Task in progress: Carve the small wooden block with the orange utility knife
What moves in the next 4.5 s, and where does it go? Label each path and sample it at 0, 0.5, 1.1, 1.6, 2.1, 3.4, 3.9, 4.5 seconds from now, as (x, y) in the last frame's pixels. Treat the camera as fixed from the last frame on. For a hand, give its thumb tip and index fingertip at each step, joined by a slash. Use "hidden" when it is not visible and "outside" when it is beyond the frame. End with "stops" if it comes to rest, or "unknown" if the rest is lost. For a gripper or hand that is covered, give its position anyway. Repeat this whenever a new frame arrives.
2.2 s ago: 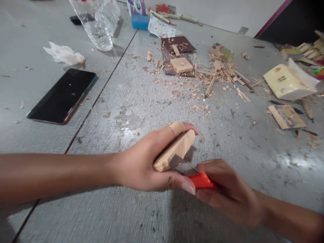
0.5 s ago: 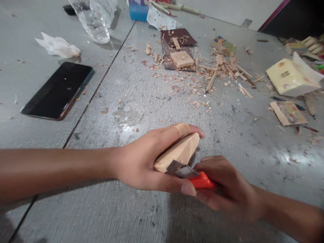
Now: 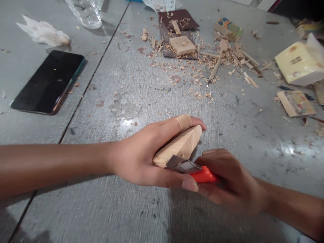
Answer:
small carved wooden block: (178, 146) (178, 147) (179, 147) (179, 147) (178, 147) (172, 137) (172, 136) (171, 127)
orange utility knife: (198, 173) (199, 173) (200, 174) (201, 174) (198, 175) (199, 165) (203, 164) (197, 166)
left hand: (193, 199)/(206, 133) (195, 190)/(205, 132) (190, 196)/(206, 134) (193, 190)/(204, 131) (201, 194)/(206, 130) (203, 186)/(198, 120) (200, 209)/(198, 112) (206, 193)/(188, 98)
right hand: (191, 188)/(208, 189) (192, 187)/(208, 189) (193, 187)/(207, 192) (194, 189)/(206, 190) (198, 190)/(205, 194) (203, 186)/(203, 190) (211, 189)/(201, 190) (205, 185)/(198, 169)

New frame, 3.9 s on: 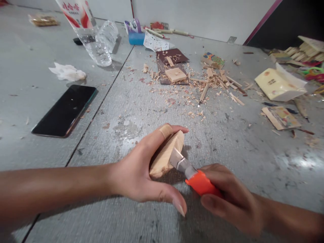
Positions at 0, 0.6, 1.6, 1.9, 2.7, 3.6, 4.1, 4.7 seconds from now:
small carved wooden block: (167, 155) (166, 146) (168, 152) (167, 149) (166, 145) (166, 145) (167, 146) (168, 148)
orange utility knife: (196, 180) (193, 182) (191, 184) (192, 180) (192, 176) (191, 176) (192, 178) (192, 179)
left hand: (192, 223)/(188, 132) (197, 207)/(180, 121) (203, 214)/(180, 132) (199, 199)/(177, 131) (193, 184)/(174, 126) (191, 178)/(179, 130) (190, 181)/(181, 136) (188, 183)/(183, 132)
right hand: (202, 204)/(197, 207) (202, 203)/(192, 185) (199, 207)/(192, 190) (198, 202)/(192, 181) (200, 195)/(194, 180) (195, 195)/(199, 198) (190, 194)/(198, 204) (189, 195)/(200, 203)

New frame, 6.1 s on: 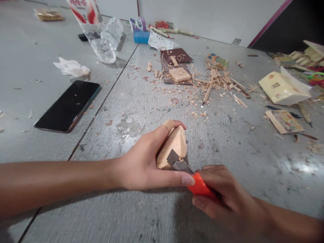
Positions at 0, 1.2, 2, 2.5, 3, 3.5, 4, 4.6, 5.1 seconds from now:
small carved wooden block: (173, 147) (174, 148) (172, 145) (170, 144) (171, 153) (174, 162) (173, 165) (176, 168) (179, 165)
orange utility knife: (195, 180) (196, 181) (194, 181) (194, 180) (188, 191) (186, 190) (186, 181) (189, 189) (190, 183)
left hand: (190, 181)/(186, 130) (195, 178)/(188, 135) (192, 176)/(184, 134) (197, 186)/(183, 131) (195, 221)/(189, 137) (172, 226)/(205, 147) (188, 198)/(206, 153) (182, 193)/(211, 158) (184, 189)/(198, 177)
right hand: (190, 197)/(202, 204) (190, 198)/(205, 202) (194, 197)/(204, 199) (195, 203)/(213, 203) (194, 212)/(204, 213) (194, 208)/(197, 204) (193, 203)/(196, 200) (195, 209)/(181, 185) (194, 202)/(187, 191)

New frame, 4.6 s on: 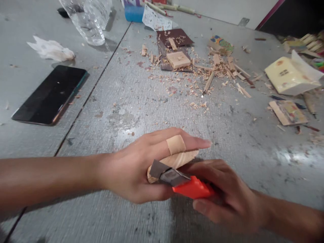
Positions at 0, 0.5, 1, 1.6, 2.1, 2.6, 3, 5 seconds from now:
small carved wooden block: (172, 163) (176, 160) (177, 159) (178, 160) (179, 160) (180, 159) (183, 158) (169, 153)
orange utility knife: (186, 185) (187, 179) (188, 178) (188, 179) (188, 179) (188, 178) (191, 180) hidden
left hand: (178, 189)/(212, 154) (180, 184)/(195, 172) (178, 184)/(195, 176) (178, 182)/(192, 177) (180, 181)/(186, 180) (181, 180)/(188, 178) (179, 178)/(180, 180) outside/(193, 148)
right hand: (192, 206)/(177, 182) (190, 199)/(184, 186) (188, 201)/(196, 197) (189, 202)/(190, 198) (189, 202)/(183, 193) (189, 200)/(204, 200) (189, 198)/(199, 201) unknown

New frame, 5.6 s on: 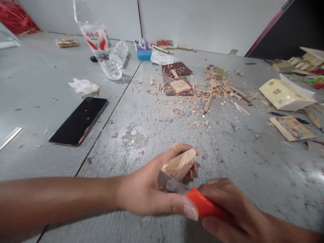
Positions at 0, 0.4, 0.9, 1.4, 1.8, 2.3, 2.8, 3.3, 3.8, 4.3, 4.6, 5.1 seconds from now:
orange utility knife: (192, 196) (190, 198) (192, 197) (193, 196) (193, 197) (195, 197) (195, 198) (195, 200) (198, 201) stops
left hand: outside/(198, 165) outside/(202, 155) outside/(201, 151) (201, 239)/(202, 159) (201, 239)/(203, 159) (198, 221)/(204, 167) (201, 217)/(205, 165) (203, 218)/(203, 169) (202, 217)/(203, 171) (205, 220)/(203, 171) (205, 219)/(204, 171) (200, 215)/(205, 165)
right hand: (205, 221)/(198, 198) (211, 225)/(200, 199) (210, 227)/(199, 198) (209, 221)/(199, 199) (210, 222)/(198, 202) (202, 222)/(203, 224) (197, 226)/(210, 224) (197, 225)/(211, 225) (197, 224)/(206, 223) (197, 224)/(205, 223) (198, 224)/(208, 224) (199, 227)/(206, 223)

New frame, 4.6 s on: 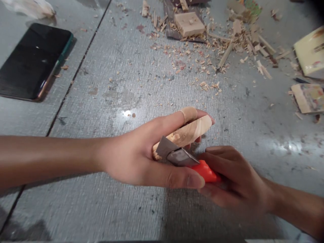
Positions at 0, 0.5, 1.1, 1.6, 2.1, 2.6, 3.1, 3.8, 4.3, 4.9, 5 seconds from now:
small carved wooden block: (183, 136) (183, 136) (183, 137) (180, 135) (181, 133) (177, 132) (174, 135) (177, 133) stops
orange utility knife: (197, 167) (198, 167) (197, 168) (196, 165) (193, 168) (197, 162) (206, 159) (192, 168) (193, 166) stops
left hand: (212, 193)/(214, 137) (205, 187)/(216, 131) (206, 187)/(217, 131) (209, 200)/(213, 130) (206, 229)/(215, 126) (218, 203)/(213, 127) outside/(213, 112) outside/(210, 103) (213, 218)/(202, 119) (215, 221)/(202, 117) (216, 223)/(203, 118)
right hand: (195, 187)/(204, 186) (195, 190)/(202, 185) (194, 188)/(200, 186) (202, 191)/(207, 188) (215, 202)/(206, 195) (206, 189)/(203, 188) (225, 193)/(209, 171) (207, 201)/(197, 194) (202, 195)/(196, 192) (204, 194)/(201, 192) (203, 193)/(198, 190)

